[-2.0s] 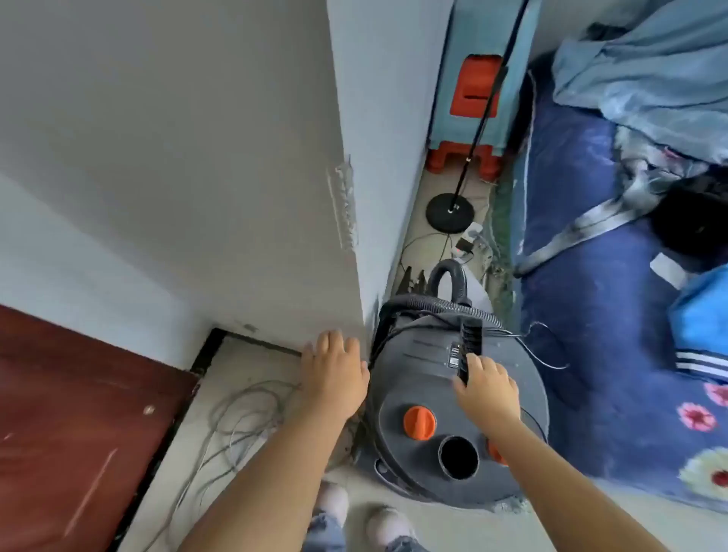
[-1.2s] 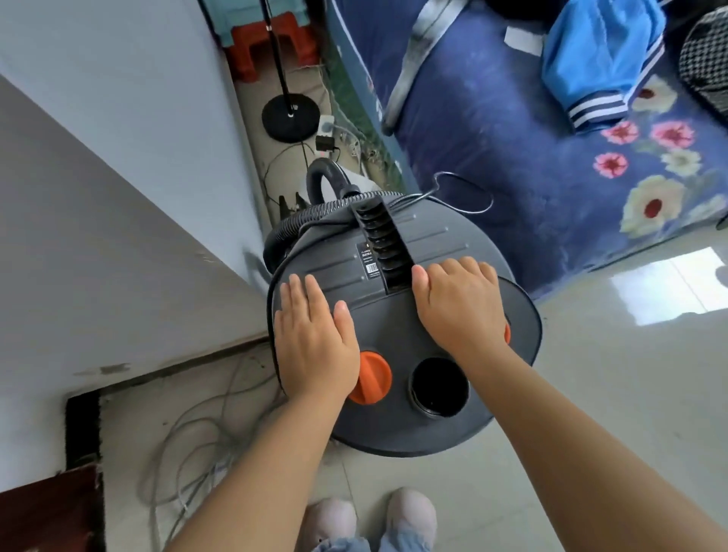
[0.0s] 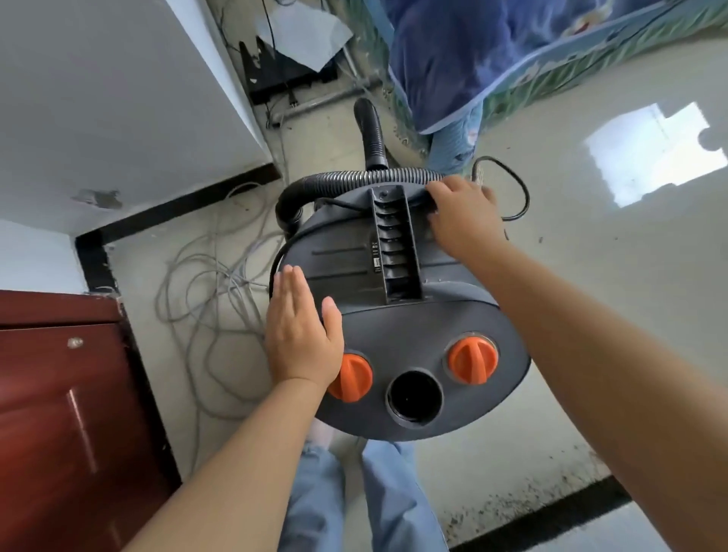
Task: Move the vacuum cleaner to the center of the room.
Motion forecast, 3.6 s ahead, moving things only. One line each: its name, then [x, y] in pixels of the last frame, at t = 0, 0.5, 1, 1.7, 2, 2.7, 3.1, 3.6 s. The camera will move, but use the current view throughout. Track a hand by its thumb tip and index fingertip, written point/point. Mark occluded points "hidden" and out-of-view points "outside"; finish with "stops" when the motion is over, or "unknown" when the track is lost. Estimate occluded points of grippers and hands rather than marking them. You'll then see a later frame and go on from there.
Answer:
gray canister vacuum cleaner: [398, 310] [400, 312] [446, 337] [620, 274] [724, 229] outside outside outside
black power cord with plug: [500, 168] [435, 278] [510, 331] outside outside outside outside outside
ribbed vacuum hose with black and orange nozzle: [347, 180] [346, 193] [532, 224] outside outside outside outside outside
left hand: [324, 296]/[294, 277] [337, 297]/[311, 270] [422, 294]/[400, 259] [634, 203]/[599, 184] outside/[702, 137] outside outside outside
right hand: [440, 210]/[432, 188] [448, 273]/[449, 285] [532, 341]/[509, 348] [715, 299]/[686, 315] outside outside outside outside

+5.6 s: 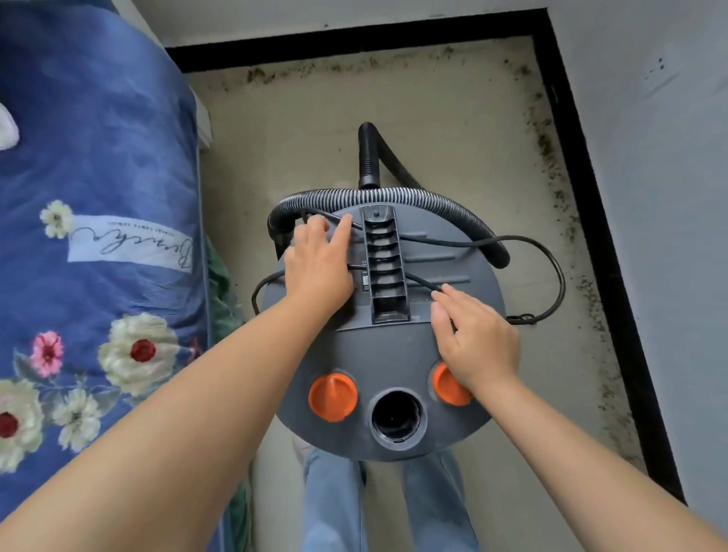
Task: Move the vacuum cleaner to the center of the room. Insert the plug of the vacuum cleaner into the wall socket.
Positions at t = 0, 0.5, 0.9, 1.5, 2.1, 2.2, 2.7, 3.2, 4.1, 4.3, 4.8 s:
gray canister vacuum cleaner: [389, 328] [390, 399] [395, 550] outside outside outside outside stops
black power cord with plug: [427, 241] [431, 315] [433, 466] outside outside outside outside outside hidden hidden hidden
ribbed vacuum hose with black and orange nozzle: [364, 197] [356, 215] [363, 284] [368, 334] [346, 305] stops
left hand: [339, 262]/[341, 206] [342, 358]/[335, 322] [347, 537]/[339, 490] outside/[322, 515] outside outside outside outside unknown
right hand: [437, 301]/[429, 295] [449, 385]/[430, 370] outside/[440, 489] outside outside outside outside outside unknown

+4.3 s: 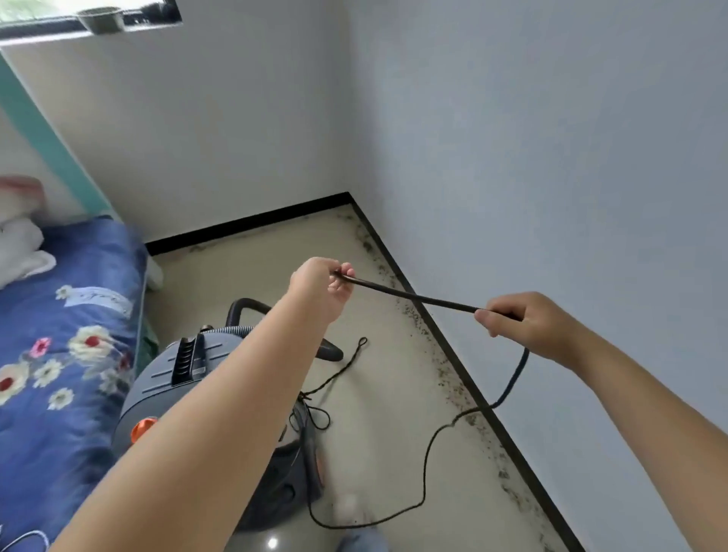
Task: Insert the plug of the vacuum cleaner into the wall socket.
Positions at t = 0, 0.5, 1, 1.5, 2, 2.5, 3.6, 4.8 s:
black power cord with plug: [404, 296] [383, 214] [377, 175] [342, 155] [315, 135] [338, 146] [354, 228] [388, 216]
left hand: [338, 269]/[340, 264] [355, 172]/[355, 167] [347, 137]/[351, 132] [319, 112]/[322, 106] [292, 94]/[294, 89] [330, 98]/[328, 94] [354, 184]/[351, 185] [372, 184]/[372, 175]
right hand: [472, 312]/[500, 337] [406, 213]/[426, 224] [407, 147]/[416, 153] [377, 117]/[374, 120] [326, 99]/[325, 100] [337, 108]/[336, 113] [336, 201]/[332, 199] [372, 203]/[365, 206]

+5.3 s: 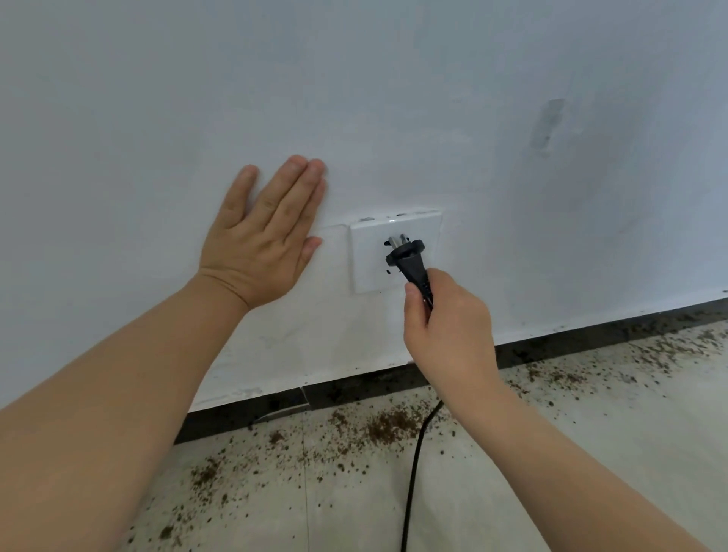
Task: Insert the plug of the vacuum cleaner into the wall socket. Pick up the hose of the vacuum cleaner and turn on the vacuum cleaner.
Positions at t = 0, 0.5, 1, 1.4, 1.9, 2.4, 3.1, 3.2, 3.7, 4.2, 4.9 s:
black power cord with plug: [412, 267] [407, 252] [404, 242] [401, 244] [390, 246] outside stops
left hand: [318, 225]/[322, 165] [317, 227]/[322, 166] [317, 224]/[320, 163] [316, 224]/[320, 162] [293, 244]/[318, 189] [560, 190]/[602, 145] unknown
right hand: [407, 280]/[410, 288] [393, 260]/[411, 286] [391, 249]/[412, 282] [392, 248]/[411, 272] [396, 253]/[433, 294] outside unknown

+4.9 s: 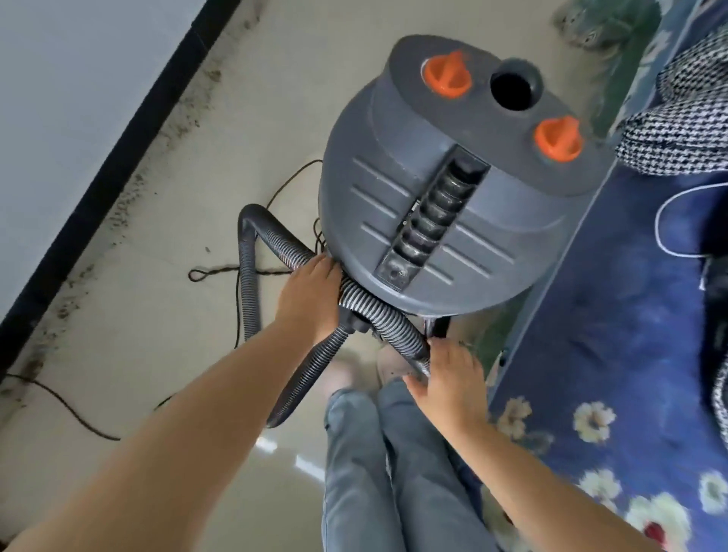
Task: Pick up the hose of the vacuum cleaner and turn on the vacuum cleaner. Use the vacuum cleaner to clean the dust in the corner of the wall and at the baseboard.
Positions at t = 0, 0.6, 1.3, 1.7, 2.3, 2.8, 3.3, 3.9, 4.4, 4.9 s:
ribbed vacuum hose with black and orange nozzle: [370, 310] [380, 320] [458, 257] [537, 189] outside [243, 188] [379, 199] [426, 160] [163, 161] outside
left hand: [336, 290]/[339, 251] [298, 302]/[314, 278] [230, 275]/[301, 202] [217, 272]/[282, 176] unknown
right hand: [407, 383]/[428, 354] [404, 384]/[436, 369] [558, 365]/[637, 316] outside [424, 105]/outside [412, 155]/[411, 165] [550, 143]/[536, 132] [547, 149]/[564, 152] [313, 131]/[306, 147] outside

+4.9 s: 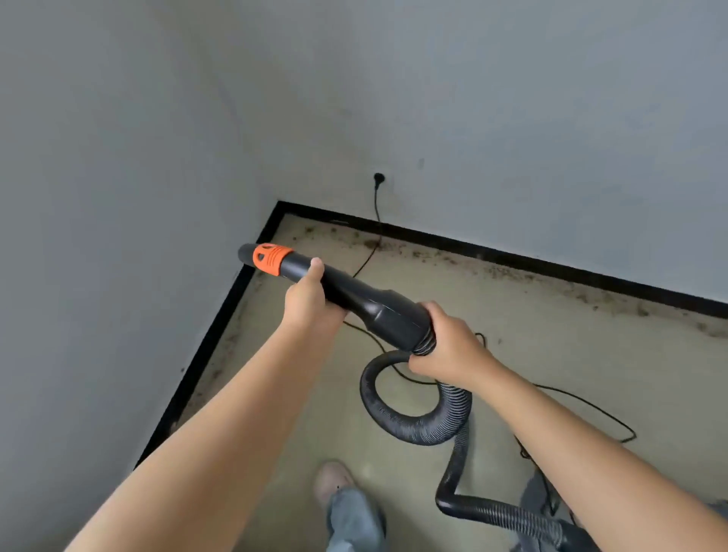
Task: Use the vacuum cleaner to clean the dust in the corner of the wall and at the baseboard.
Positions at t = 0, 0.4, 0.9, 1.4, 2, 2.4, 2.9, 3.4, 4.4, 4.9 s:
ribbed vacuum hose with black and orange nozzle: [392, 319] [240, 348] [216, 416] [209, 451] [206, 472] [211, 467] [228, 461] [221, 456] [207, 456] [185, 485]
left hand: [322, 260]/[331, 268] [190, 343]/[188, 357] [170, 420]/[169, 436] [172, 465]/[171, 481] [167, 491]/[163, 504] [160, 482]/[164, 482] [176, 474]/[181, 484] [178, 465]/[183, 464] [169, 464]/[166, 475] [147, 501]/[145, 508]
right hand: [407, 359]/[404, 312] [268, 353]/[254, 331] [233, 417]/[216, 402] [212, 467]/[203, 445] [222, 472]/[208, 464] [232, 470]/[217, 462] [234, 478]/[222, 457] [226, 472]/[222, 457] [212, 471]/[204, 457] [192, 498]/[183, 486]

